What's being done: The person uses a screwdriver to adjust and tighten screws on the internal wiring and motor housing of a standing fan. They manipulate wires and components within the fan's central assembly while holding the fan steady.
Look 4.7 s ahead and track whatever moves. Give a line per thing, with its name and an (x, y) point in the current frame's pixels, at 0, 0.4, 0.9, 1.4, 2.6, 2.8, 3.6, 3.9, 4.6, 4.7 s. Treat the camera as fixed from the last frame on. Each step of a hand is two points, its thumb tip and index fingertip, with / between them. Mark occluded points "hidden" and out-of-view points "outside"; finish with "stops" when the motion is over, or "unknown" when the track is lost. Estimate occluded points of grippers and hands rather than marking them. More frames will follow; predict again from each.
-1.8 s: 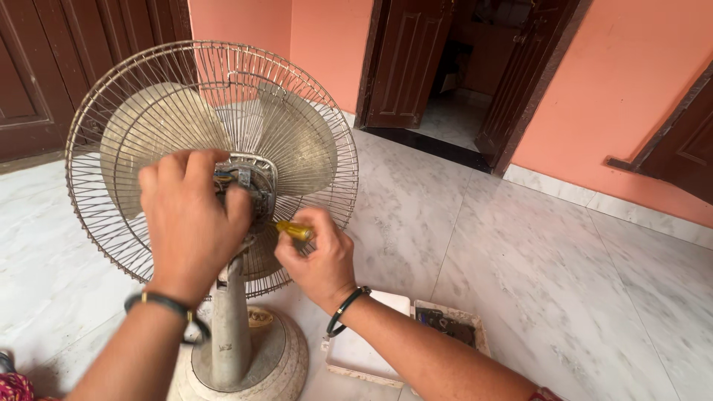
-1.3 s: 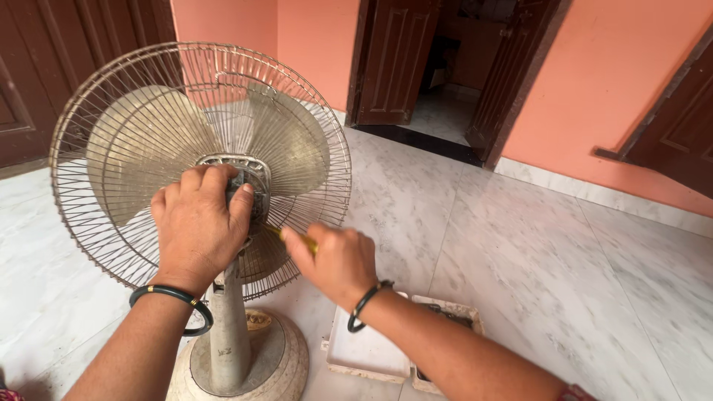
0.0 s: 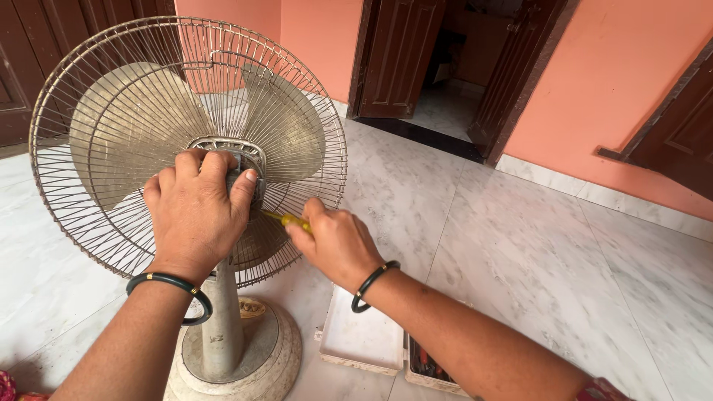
yellow-handled screwdriver: (290, 221) (287, 225) (276, 214) (285, 216) (291, 219) (289, 219) (281, 216) (289, 218) hidden hidden
right hand: (290, 225)/(310, 222) (275, 233)/(300, 217) (269, 220)/(292, 216) (295, 225)/(300, 208) (274, 229)/(303, 212) (288, 224)/(300, 212) (279, 216)/(301, 221) (275, 223)/(299, 212) (274, 218)/(293, 215) (272, 214)/(293, 218)

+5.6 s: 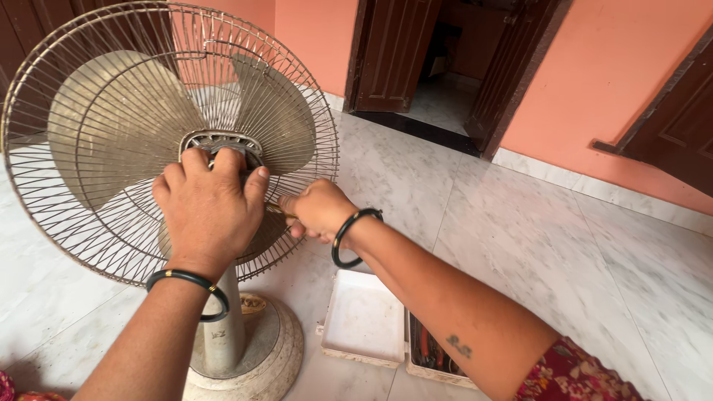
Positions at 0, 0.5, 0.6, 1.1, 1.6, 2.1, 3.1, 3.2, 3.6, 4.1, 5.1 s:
yellow-handled screwdriver: (286, 215) (293, 223) (294, 245) (267, 369) (241, 379) (249, 295) (247, 178) (240, 180) (242, 181) (243, 183) (241, 187)
standing fan with wire cage: (207, 173) (216, 172) (225, 183) (225, 183) (225, 183) (225, 183) (216, 182) (216, 182) (212, 182) (209, 181) (206, 184)
left hand: (264, 173)/(237, 168) (250, 192)/(218, 156) (222, 218)/(191, 195) outside outside (150, 311)/(153, 314) (197, 200)/(196, 191) (197, 202)/(196, 192) (190, 200)/(191, 197) (203, 211)/(205, 215) (196, 214)/(196, 203)
right hand: (281, 202)/(292, 220) (285, 227)/(294, 243) (286, 256)/(297, 268) (250, 357)/(260, 361) (219, 370)/(232, 371) (225, 306)/(242, 311) (208, 221)/(243, 156) (204, 229)/(241, 159) (221, 211)/(242, 165) (226, 214)/(241, 166) (211, 222)/(240, 170)

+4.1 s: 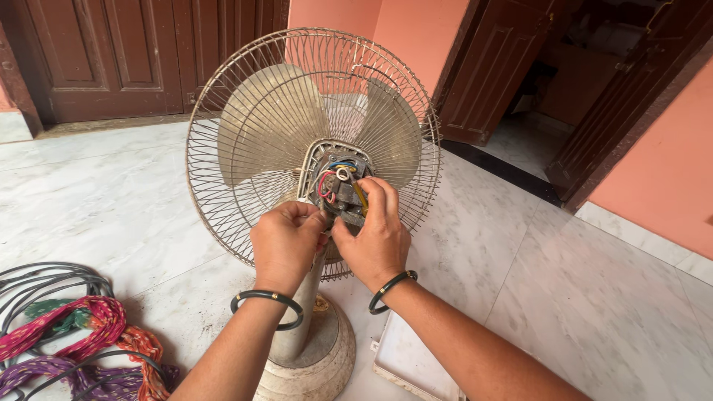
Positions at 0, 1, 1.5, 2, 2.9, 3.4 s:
yellow-handled screwdriver: (360, 196) (359, 200) (355, 204) (328, 220) (285, 231) (293, 226)
left hand: (321, 214)/(321, 218) (311, 215)/(310, 204) (299, 210)/(293, 197) (310, 273)/(325, 262) (289, 239)/(276, 226) (298, 236)/(284, 226)
right hand: (339, 221)/(363, 180) (325, 226)/(362, 185) (328, 221)/(358, 185) (317, 235)/(302, 216) (315, 209)/(346, 159) (315, 210)/(346, 160)

